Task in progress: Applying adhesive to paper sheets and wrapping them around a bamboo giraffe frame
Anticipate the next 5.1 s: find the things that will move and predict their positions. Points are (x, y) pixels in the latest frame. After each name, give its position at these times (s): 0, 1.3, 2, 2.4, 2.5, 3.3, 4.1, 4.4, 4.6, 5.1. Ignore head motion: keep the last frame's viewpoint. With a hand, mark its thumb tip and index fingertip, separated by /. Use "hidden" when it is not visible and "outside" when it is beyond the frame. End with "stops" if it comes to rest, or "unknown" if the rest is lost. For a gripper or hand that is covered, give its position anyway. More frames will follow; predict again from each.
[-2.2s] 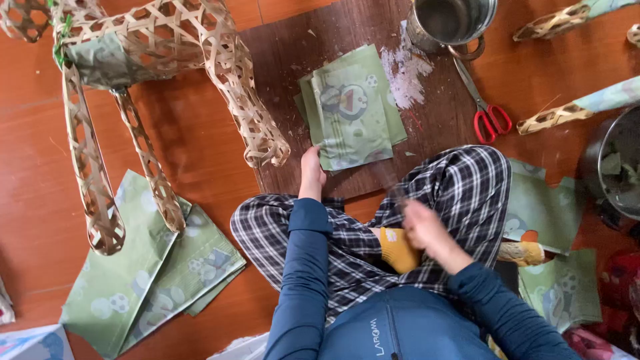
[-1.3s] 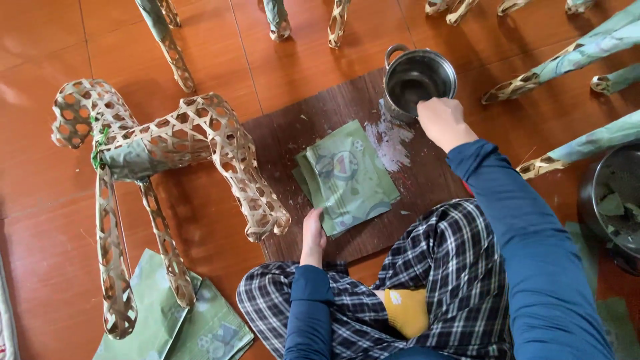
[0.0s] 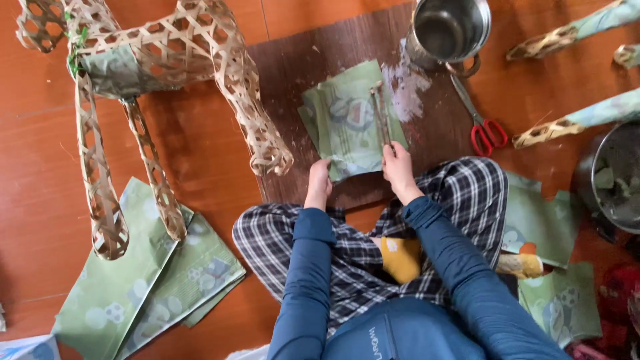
woven bamboo giraffe frame: (165, 55) (165, 55) (166, 77) (221, 109) (221, 109) (221, 109) (208, 131) (212, 127) (212, 128) (221, 114)
thin glue tongs: (381, 118) (457, 37) (444, 58) stops
green printed paper sheet: (352, 120) (364, 126) (357, 233) (330, 183) (330, 175) (333, 142) (309, 129) (318, 128) (319, 131) (326, 129)
left hand: (330, 155)/(332, 155) (346, 154)/(348, 157) (263, 139)/(282, 149) (280, 159)/(298, 165) (293, 158)/(295, 159) (299, 128)/(304, 128) (292, 169)/(292, 142) (312, 156)/(290, 134) (319, 155)/(299, 130) (317, 147)/(310, 123)
right hand: (386, 144)/(381, 143) (445, 88)/(454, 52) (389, 224)/(373, 234) (314, 128)/(312, 130) (314, 110)/(335, 114) (292, 133)/(306, 99) (312, 121)/(340, 93) (346, 121)/(343, 146) (337, 157)/(340, 133) (355, 140)/(348, 138)

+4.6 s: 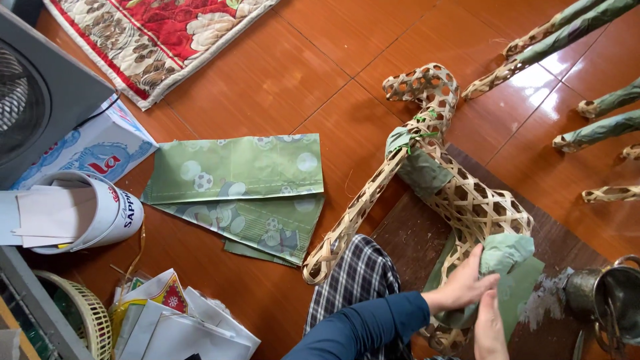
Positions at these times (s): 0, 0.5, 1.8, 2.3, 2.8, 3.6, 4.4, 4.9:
woven bamboo giraffe frame: (455, 188) (454, 184) (451, 180) (451, 183) (443, 174) (414, 156) (399, 145) (409, 146)
thin glue tongs: (612, 328) (612, 328) (612, 328) hidden hidden (613, 312) (491, 272) (514, 292)
green printed paper sheet: (498, 262) (489, 262) (487, 258) (484, 258) (483, 244) (455, 229) (440, 218) (455, 222)
left hand: (494, 277)/(490, 247) (494, 271)/(489, 248) (499, 263)/(485, 239) (503, 264)/(484, 238) (490, 251)/(482, 230) (453, 235)/(448, 234) (438, 222)/(427, 216) (449, 222)/(447, 219)
right hand: (494, 291)/(491, 275) (490, 289)/(480, 280) unknown

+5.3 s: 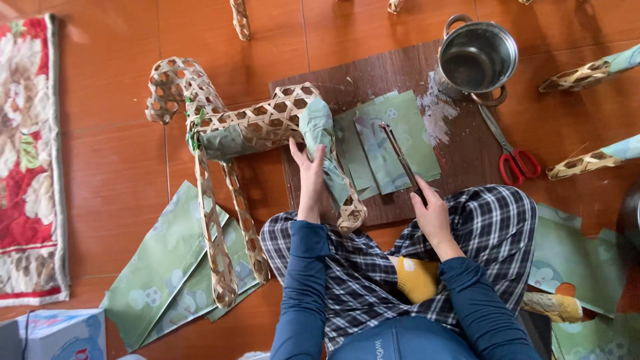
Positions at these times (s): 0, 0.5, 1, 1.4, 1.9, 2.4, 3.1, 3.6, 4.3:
woven bamboo giraffe frame: (248, 128) (210, 96) (225, 101) stops
thin glue tongs: (402, 160) (411, 151) (411, 132) (401, 131) (389, 136) (390, 139) (526, 66) (573, 91) (573, 91)
green printed paper sheet: (322, 142) (279, 98) (292, 120) stops
green printed paper sheet: (397, 140) (397, 140) (404, 143) (406, 140) (401, 140) (362, 157) (374, 209) (444, 222) (622, 333)
left hand: (325, 145)/(290, 139) (290, 113)/(268, 88) (372, 186)/(372, 176) (383, 181)/(369, 170) (375, 173)/(375, 173) (359, 178)/(359, 177) (341, 228)/(341, 236) (387, 239)/(379, 207) (416, 225)/(419, 214)
right hand: (411, 194)/(415, 175) (407, 184)/(405, 180) (395, 173)/(391, 174) (388, 176)/(385, 175) (386, 180)/(388, 177) (390, 180)/(392, 172) (460, 80)/(455, 84) (456, 192)/(436, 196) outside

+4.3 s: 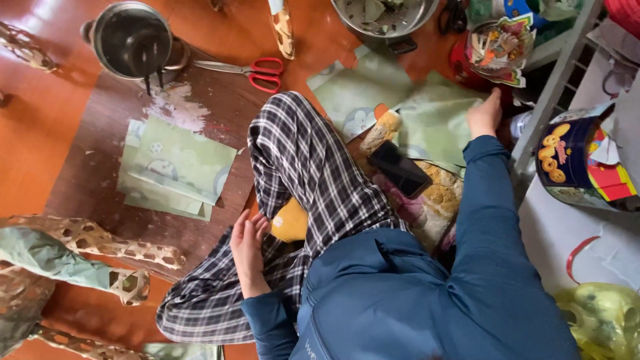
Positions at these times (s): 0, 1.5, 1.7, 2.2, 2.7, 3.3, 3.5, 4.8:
thin glue tongs: (152, 68) (152, 68) (152, 68) (152, 68) (145, 73) (140, 77) (163, 75) (129, 210)
green printed paper sheet: (440, 120) (446, 107) (446, 107) (446, 107) hidden hidden hidden hidden
green printed paper sheet: (185, 160) (185, 160) (185, 160) (185, 160) (185, 160) (193, 182) (193, 185) (191, 195)
notched green paper scrap: (358, 92) (356, 65) (375, 72) (459, 119) (444, 127) stops
left hand: (246, 221)/(245, 209) (242, 215)/(242, 205) (239, 218)/(240, 206) (234, 223)/(235, 211) (221, 227)/(215, 223) (223, 215)/(210, 215) (216, 225)/(203, 224) (201, 221)/(201, 215)
right hand: (472, 103)/(496, 82) (360, 95)/(358, 85) (398, 91)/(396, 81) (476, 151)/(476, 150) (312, 139)/(304, 132) (181, 109)/(173, 86) (199, 80)/(202, 72) (199, 208)/(188, 197)

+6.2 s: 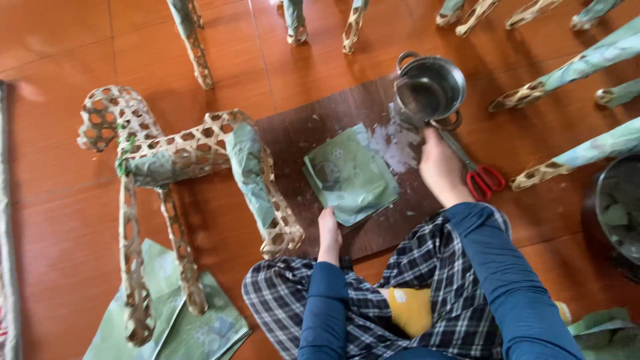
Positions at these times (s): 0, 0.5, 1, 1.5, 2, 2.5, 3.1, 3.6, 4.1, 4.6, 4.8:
woven bamboo giraffe frame: (182, 155) (182, 155) (182, 155) (182, 155) (182, 155) (182, 155) (208, 156) (233, 99) (283, 108) (295, 123) (295, 119)
thin glue tongs: (412, 112) (420, 109) (365, 160) (335, 171) (359, 141) (395, 133) (453, 120) stops
green printed paper sheet: (250, 172) (250, 172) (250, 172) (250, 172) (250, 172) (250, 172) (268, 173) (314, 81) (353, 70) (354, 77) (356, 72)
green printed paper sheet: (352, 175) (350, 173) (347, 166) (344, 165) (347, 166) (348, 182) (366, 177) (412, 272) (463, 335) (328, 233) (299, 204)
left hand: (331, 202)/(332, 200) (331, 201)/(331, 202) (337, 201)/(337, 200) (338, 202)/(339, 202) (344, 197)/(344, 201) (347, 206)/(345, 204) (174, 294)/(160, 305) (222, 177)/(231, 165) (341, 198)/(348, 187) (288, 215)/(309, 209) (266, 197)/(260, 192)
right hand: (429, 148)/(425, 133) (433, 120)/(428, 124) (379, 177)/(378, 177) (352, 184)/(350, 179) (378, 157)/(375, 143) (409, 143)/(403, 137) (414, 191)/(407, 183) (472, 266)/(459, 258) (508, 300)/(477, 301) (275, 196)/(289, 188) (250, 172)/(263, 163)

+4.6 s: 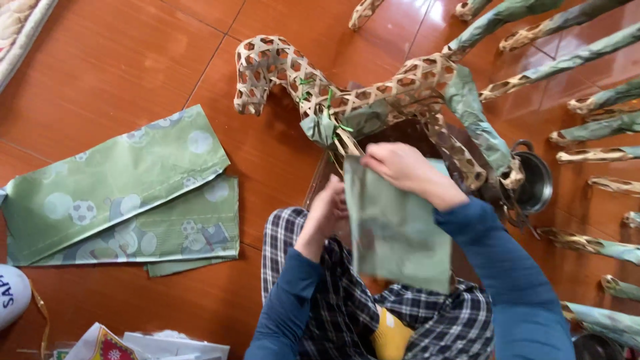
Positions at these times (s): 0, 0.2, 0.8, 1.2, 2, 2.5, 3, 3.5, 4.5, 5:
woven bamboo giraffe frame: (375, 105) (377, 102) (383, 108) (385, 111) (379, 111) (386, 118) (378, 118) (377, 116) (381, 100) (380, 66)
green printed paper sheet: (476, 118) (477, 113) (475, 116) (477, 119) (477, 125) (481, 151) (484, 148) (480, 148) (491, 142) (485, 155)
green printed paper sheet: (398, 225) (365, 180) (374, 168) (362, 182) (350, 160) (347, 165) (354, 163) (353, 159) (351, 145) (378, 81)
left hand: (337, 179)/(353, 186) (329, 149)/(324, 140) (346, 141)/(344, 115) (345, 140)/(344, 114) (341, 144)/(327, 128) (353, 143)/(324, 124) (352, 139)/(324, 121) (352, 139)/(320, 123) (337, 140)/(359, 136) (310, 165)/(328, 156)
right hand: (366, 160)/(378, 162) (339, 118)/(352, 119) (336, 143)/(333, 124) (342, 164)/(351, 136) (346, 151)/(345, 134) (399, 161)/(382, 171) (382, 150)/(384, 152) (378, 135)/(355, 141) (380, 230)/(380, 202) (452, 191)/(411, 157)

